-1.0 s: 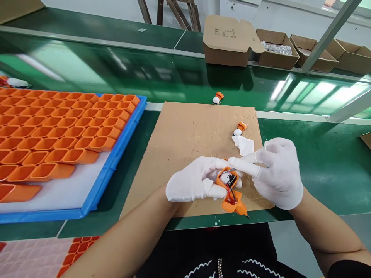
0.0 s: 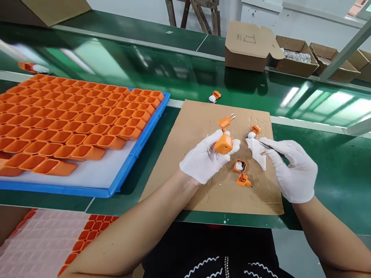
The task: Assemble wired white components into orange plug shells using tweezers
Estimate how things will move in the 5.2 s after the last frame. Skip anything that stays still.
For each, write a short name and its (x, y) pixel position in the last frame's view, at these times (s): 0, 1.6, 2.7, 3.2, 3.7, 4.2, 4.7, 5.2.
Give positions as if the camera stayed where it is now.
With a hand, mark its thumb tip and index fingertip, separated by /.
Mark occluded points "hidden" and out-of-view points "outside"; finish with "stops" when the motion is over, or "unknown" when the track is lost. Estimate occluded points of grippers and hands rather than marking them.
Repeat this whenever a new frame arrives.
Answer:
metal tweezers: (267, 146) (258, 145) (258, 149) (278, 151) (285, 167) (276, 164) (276, 166) (277, 168)
orange plug shell with wired insert: (223, 144) (221, 156) (189, 47) stops
wired white component with orange plug cap: (214, 97) (214, 97) hidden (221, 85) (307, 156) (279, 145) (274, 158) (269, 170)
left hand: (222, 128)/(226, 134) (213, 133)/(212, 128) unknown
right hand: (267, 150)/(262, 142) (253, 143)/(247, 140) (256, 149)/(249, 140) (256, 151)/(256, 136) (264, 152)/(262, 139) (256, 160)/(251, 148) unknown

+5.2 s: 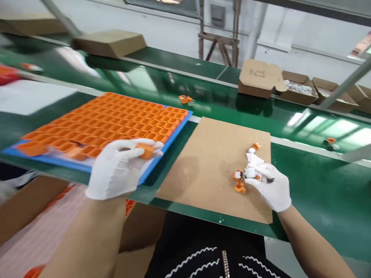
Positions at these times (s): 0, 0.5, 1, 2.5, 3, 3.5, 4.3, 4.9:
metal tweezers: (267, 180) (268, 186) (262, 184) (274, 180) (278, 185) (272, 189) (268, 195) (266, 195)
wired white component with orange plug cap: (252, 174) (262, 169) (254, 164) (261, 156) (265, 157) (262, 159) (262, 165) (262, 168)
orange plug shell: hidden (240, 164) (233, 164) (239, 159) (242, 164) (244, 168) stops
right hand: (248, 176)/(249, 167) (252, 173)/(252, 166) (250, 173)/(250, 161) (262, 170)/(259, 158) (265, 176)/(266, 160) (263, 177)/(262, 157) (260, 175)/(257, 166) (259, 175)/(254, 166)

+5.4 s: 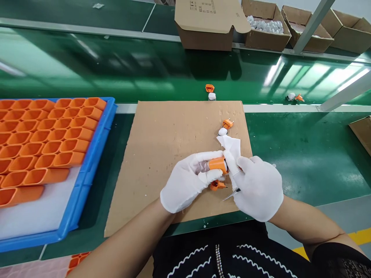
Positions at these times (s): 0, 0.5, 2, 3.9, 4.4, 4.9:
metal tweezers: (232, 195) (251, 202) (242, 177) hidden (249, 164) (246, 176)
wired white component with orange plug cap: (227, 165) (219, 163) (229, 162) hidden (217, 86) (217, 86)
orange plug shell: (217, 165) (209, 169) (216, 171) hidden (212, 85) (212, 85)
wired white component with orange plug cap: (294, 97) (294, 97) (294, 97) hidden (224, 163) (215, 165)
orange plug shell: hidden hidden hidden (216, 140) (195, 154) (197, 161)
left hand: (225, 171)/(224, 156) (217, 175)/(216, 154) (223, 176)/(217, 144) (236, 160)/(233, 151) (220, 150)/(226, 156) (217, 154)/(218, 162)
right hand: (235, 177)/(226, 155) (229, 173)/(225, 157) (213, 178)/(214, 151) unknown

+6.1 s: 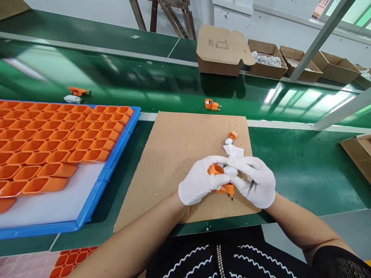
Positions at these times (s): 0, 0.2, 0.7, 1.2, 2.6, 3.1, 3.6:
metal tweezers: (252, 186) (247, 190) (248, 184) (255, 171) (255, 173) (250, 180) (245, 179)
wired white component with orange plug cap: (231, 171) (228, 177) (232, 169) (238, 159) (243, 160) (241, 163) (238, 161)
orange plug shell: (216, 171) (212, 171) (215, 173) (211, 161) (220, 160) (221, 163) (222, 164)
left hand: (236, 176)/(229, 166) (234, 176)/(227, 171) (234, 178)/(227, 164) (227, 163)/(219, 147) (221, 165)/(224, 152) (224, 168)/(225, 157) (220, 172)/(227, 157)
right hand: (230, 176)/(228, 160) (226, 180)/(224, 162) (231, 171)/(229, 158) (237, 163)/(235, 150) (246, 162)/(238, 154) stops

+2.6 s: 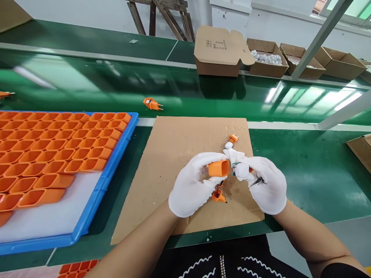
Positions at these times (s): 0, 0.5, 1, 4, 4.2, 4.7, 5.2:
metal tweezers: (257, 181) (251, 188) (246, 187) hidden (261, 186) (273, 177) (269, 177)
wired white component with orange plug cap: (243, 171) (240, 174) (237, 171) (18, 94) stops
orange plug shell: (219, 168) (220, 171) (222, 173) (3, 91) stops
wired white component with orange plug cap: hidden hidden hidden (238, 175) (239, 172) (250, 163) (248, 164)
left hand: (221, 173)/(223, 159) (223, 176)/(224, 165) (219, 179)/(227, 164) (239, 177)/(237, 178) (235, 173)/(236, 172) (228, 171)/(230, 153) (227, 173)/(229, 160)
right hand: (247, 168)/(238, 161) (246, 171)/(236, 163) (248, 170)/(236, 161) (232, 178)/(227, 161) (233, 179)/(233, 158) (246, 168)/(247, 150) (245, 167)/(246, 151)

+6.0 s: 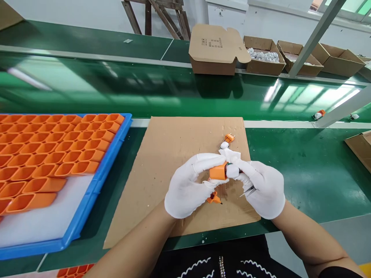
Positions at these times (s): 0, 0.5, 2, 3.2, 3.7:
metal tweezers: (248, 191) (245, 193) (250, 187) (244, 179) hidden
wired white component with orange plug cap: (233, 171) (232, 172) (230, 166) (238, 190) (237, 187)
orange plug shell: (218, 171) (220, 173) (217, 167) (224, 189) (226, 189)
left hand: (218, 175)/(226, 163) (219, 177)/(228, 162) (231, 176)/(224, 159) (234, 195)/(232, 185) (239, 194)/(243, 173)
right hand: (242, 169)/(232, 160) (250, 171)/(233, 160) (233, 172)/(231, 154) (230, 193)/(220, 182) unknown

